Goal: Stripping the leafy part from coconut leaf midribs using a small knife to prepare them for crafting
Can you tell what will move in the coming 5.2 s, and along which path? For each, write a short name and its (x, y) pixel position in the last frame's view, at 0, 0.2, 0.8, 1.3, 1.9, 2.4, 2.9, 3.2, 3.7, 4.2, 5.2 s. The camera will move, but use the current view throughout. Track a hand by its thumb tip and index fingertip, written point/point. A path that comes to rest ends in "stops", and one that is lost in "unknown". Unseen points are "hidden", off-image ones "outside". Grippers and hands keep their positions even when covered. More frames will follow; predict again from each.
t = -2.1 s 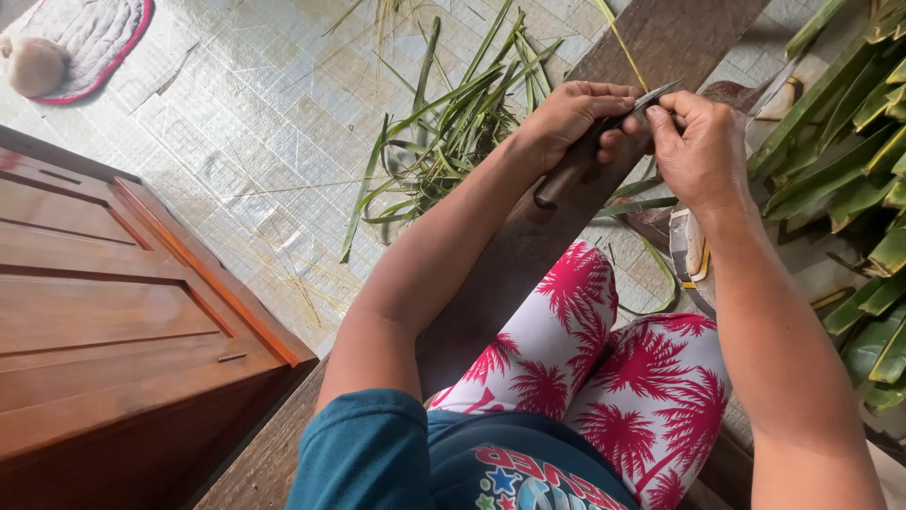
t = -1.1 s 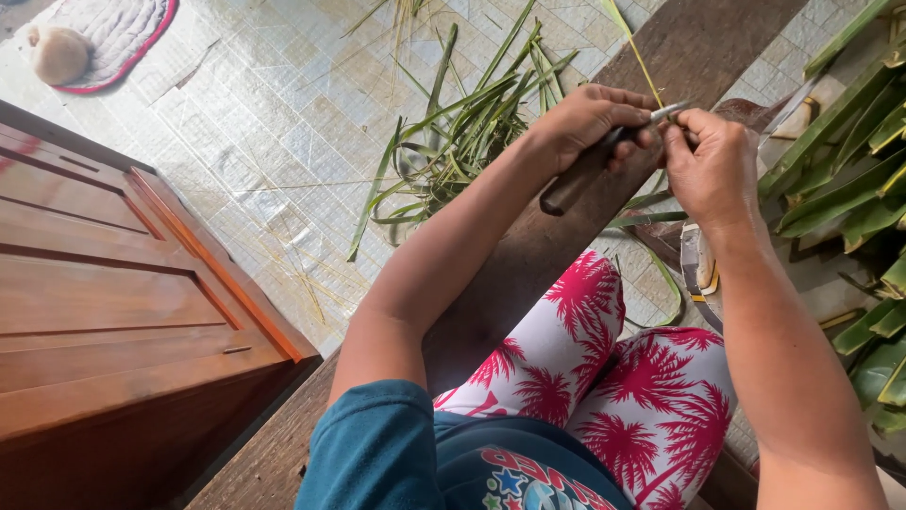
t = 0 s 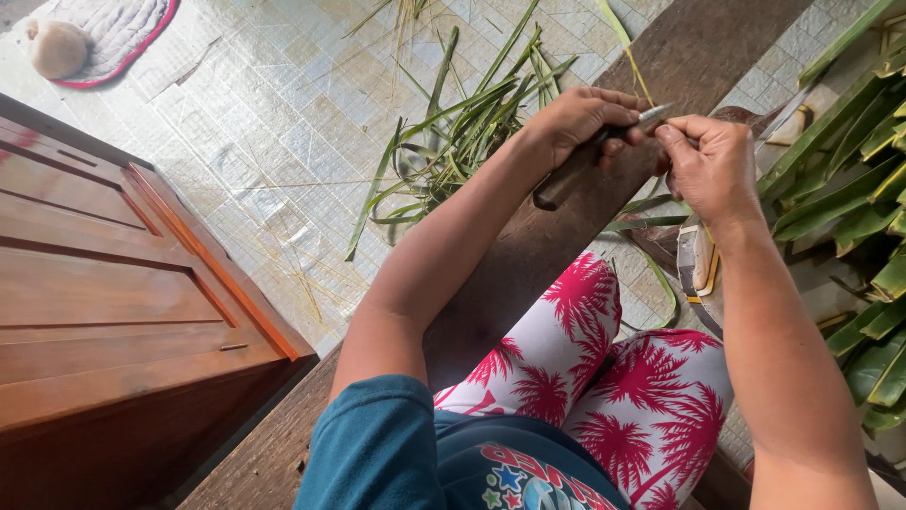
small wooden-handled knife: (592, 149) (567, 126) (593, 149) (551, 99) (586, 146) (562, 120) (601, 153) (591, 144) (569, 124) (601, 150) (603, 149)
coconut leaflet with thin yellow midrib: (653, 106) (640, 111) (658, 110) (638, 116) (647, 110) (638, 117) (659, 107) (649, 109) (648, 115) (662, 104) (660, 104)
left hand: (635, 118)/(649, 113) (604, 90)/(615, 83) (639, 124)/(656, 114) (573, 50)/(584, 38) (630, 117)/(638, 112) (596, 86)/(609, 78) (643, 121)/(656, 115) (633, 114)/(642, 108) (602, 84)/(613, 82) (648, 117)/(658, 110) (645, 116)/(657, 108)
right hand: (657, 128)/(644, 131) (648, 131)/(639, 144) (659, 130)/(647, 147) (645, 140)/(630, 146) (651, 129)/(631, 132) (643, 137)/(629, 143) (658, 127)/(658, 115) (650, 129)/(657, 116) (645, 136)/(651, 123) (670, 119)/(662, 134) (675, 119)/(669, 123)

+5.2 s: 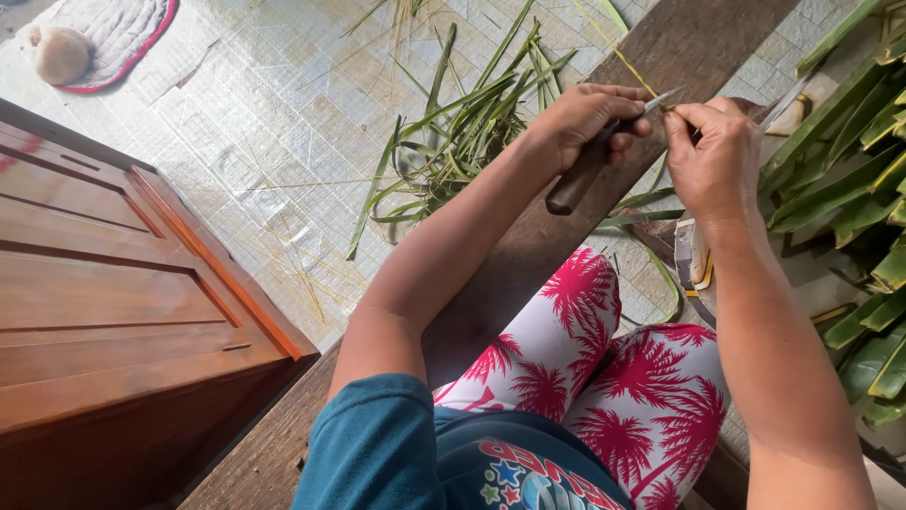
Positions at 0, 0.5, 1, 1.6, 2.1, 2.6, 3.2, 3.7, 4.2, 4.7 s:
small wooden-handled knife: (600, 144) (583, 130) (582, 132) (577, 129) (569, 123) (599, 148) (591, 145) (590, 144) (552, 95) (586, 140)
left hand: (642, 110)/(654, 102) (618, 91)/(625, 89) (618, 91)/(628, 88) (615, 92)/(625, 86) (606, 76)/(619, 71) (640, 114)/(651, 108) (629, 102)/(638, 95) (626, 103)/(640, 93) (561, 48)/(568, 34) (621, 102)/(632, 96)
right hand: (672, 113)/(667, 117) (665, 117)/(660, 111) (669, 118)/(666, 122) (658, 117)/(652, 125) (666, 121)/(666, 113) (664, 119)/(672, 109) (670, 122)/(681, 115) (668, 122)/(680, 115) stops

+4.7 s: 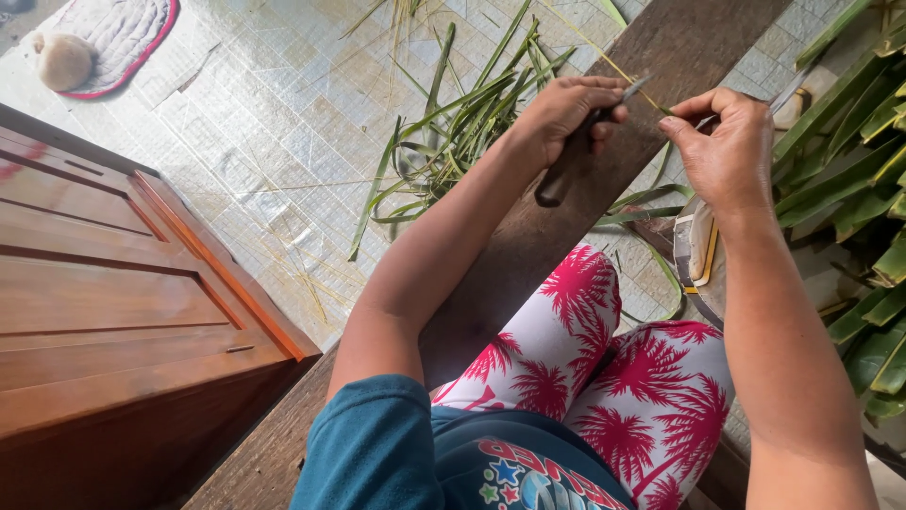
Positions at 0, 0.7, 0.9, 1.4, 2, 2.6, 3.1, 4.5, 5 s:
small wooden-handled knife: (582, 136) (588, 146) (579, 136) (583, 136) (584, 127) (606, 152) (600, 150) (604, 150) (583, 136)
left hand: (616, 97)/(627, 90) (632, 110)/(642, 103) (616, 93)/(629, 87) (619, 83)/(631, 73) (612, 81)/(621, 72) (650, 111)/(658, 99) (643, 116)/(650, 111) (645, 113)/(654, 105) (614, 89)/(624, 94)
right hand: (659, 120)/(671, 114) (662, 124)/(672, 115) (662, 124)/(670, 120) (664, 125)/(674, 116) (652, 135)/(644, 132) (662, 115)/(648, 134) (666, 116)/(670, 149) (680, 115)/(677, 140) (649, 121)/(658, 141)

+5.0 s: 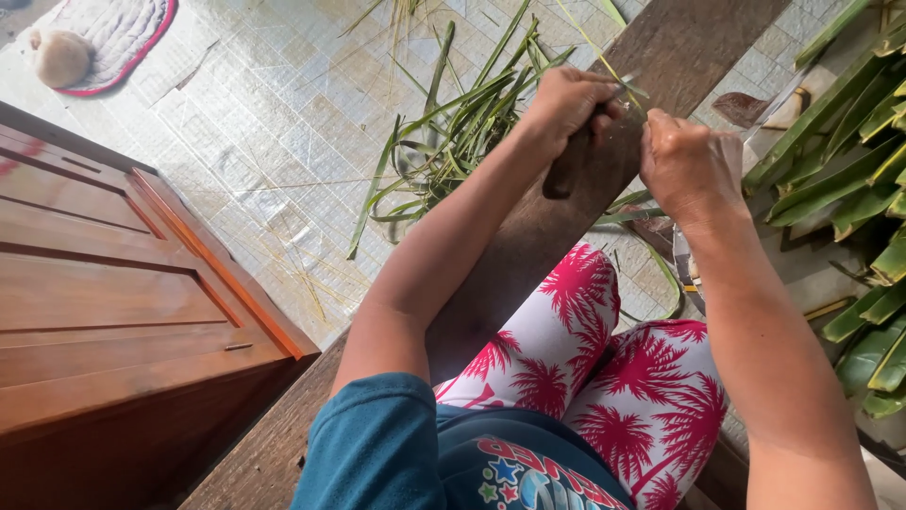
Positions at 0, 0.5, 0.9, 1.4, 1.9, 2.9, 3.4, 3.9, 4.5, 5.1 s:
small wooden-handled knife: (582, 136) (594, 143) (577, 132) (588, 144) (569, 125) (559, 102) (585, 143) (559, 109) (579, 135) (590, 148)
coconut leaflet with thin yellow midrib: (637, 103) (650, 95) (644, 104) (659, 94) (648, 103) (643, 106) (643, 101) (646, 107) (648, 98) (660, 99)
left hand: (613, 90)/(622, 95) (632, 108)/(644, 99) (611, 96)/(622, 90) (630, 110)/(648, 94) (601, 88)/(618, 74) (579, 60)/(592, 48) (629, 111)/(633, 107) (582, 62)/(590, 66) (622, 95)/(626, 88) (630, 108)/(645, 98)
right hand: (647, 121)/(656, 142) (671, 115)/(674, 140) (657, 114)/(659, 98) (672, 116)/(673, 139) (656, 118)/(653, 137) (652, 121)/(635, 135) (652, 121)/(636, 131) (654, 120)/(641, 122) (661, 118)/(662, 99) (665, 119)/(649, 131)

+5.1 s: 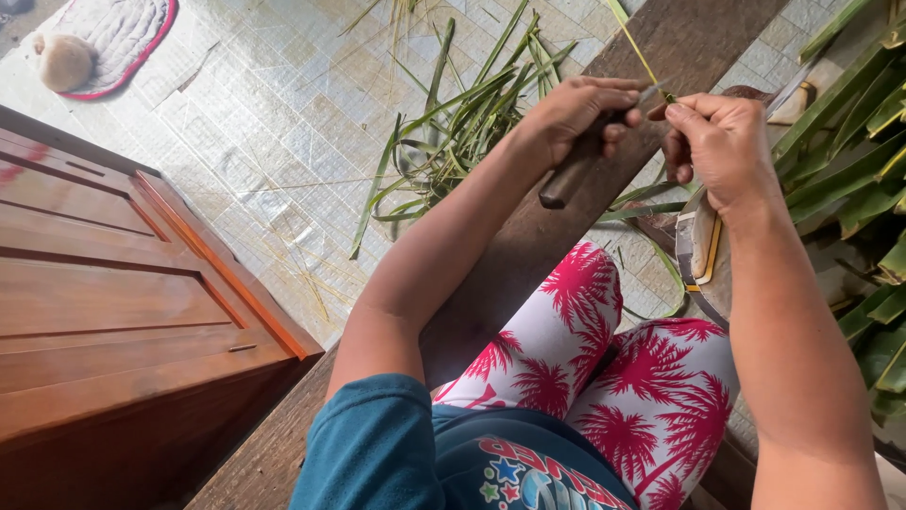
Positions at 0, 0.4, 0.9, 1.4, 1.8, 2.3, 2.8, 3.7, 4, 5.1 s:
small wooden-handled knife: (592, 143) (591, 137) (578, 134) (568, 122) (584, 142) (566, 115) (595, 140) (589, 134) (575, 125) (581, 134)
left hand: (632, 102)/(648, 91) (634, 103)/(648, 95) (618, 93)/(632, 81) (606, 75)/(623, 68) (630, 98)/(645, 96) (605, 75)/(618, 68) (643, 103)/(655, 97) (634, 97)/(642, 93) (619, 89)/(625, 84) (627, 97)/(637, 95)
right hand: (668, 112)/(652, 125) (660, 114)/(647, 124) (666, 117)/(649, 125) (660, 122)/(645, 130) (662, 119)/(649, 133) (660, 127)/(642, 135) (669, 114)/(654, 131) (664, 113)/(671, 130) (657, 114)/(660, 100) (645, 122)/(635, 115)

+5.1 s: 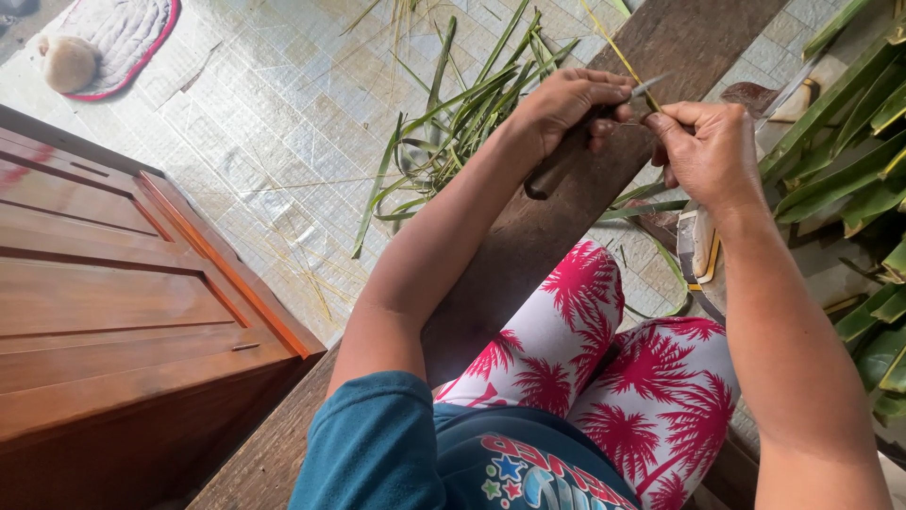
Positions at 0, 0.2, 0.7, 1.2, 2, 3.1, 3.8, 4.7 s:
small wooden-handled knife: (580, 132) (565, 119) (593, 144) (560, 109) (579, 135) (573, 130) (589, 144) (545, 88)
left hand: (627, 94)/(637, 92) (606, 76)/(615, 71) (638, 106)/(648, 99) (591, 58)/(604, 49) (630, 99)/(643, 94) (619, 89)/(631, 85) (632, 108)/(643, 103) (558, 38)/(572, 33)
right hand: (645, 119)/(635, 112) (643, 119)/(636, 128) (672, 113)/(676, 140) (658, 114)/(656, 112) (650, 125)/(640, 128) (645, 123)/(638, 131) (653, 122)/(639, 136) (647, 124)/(653, 104)

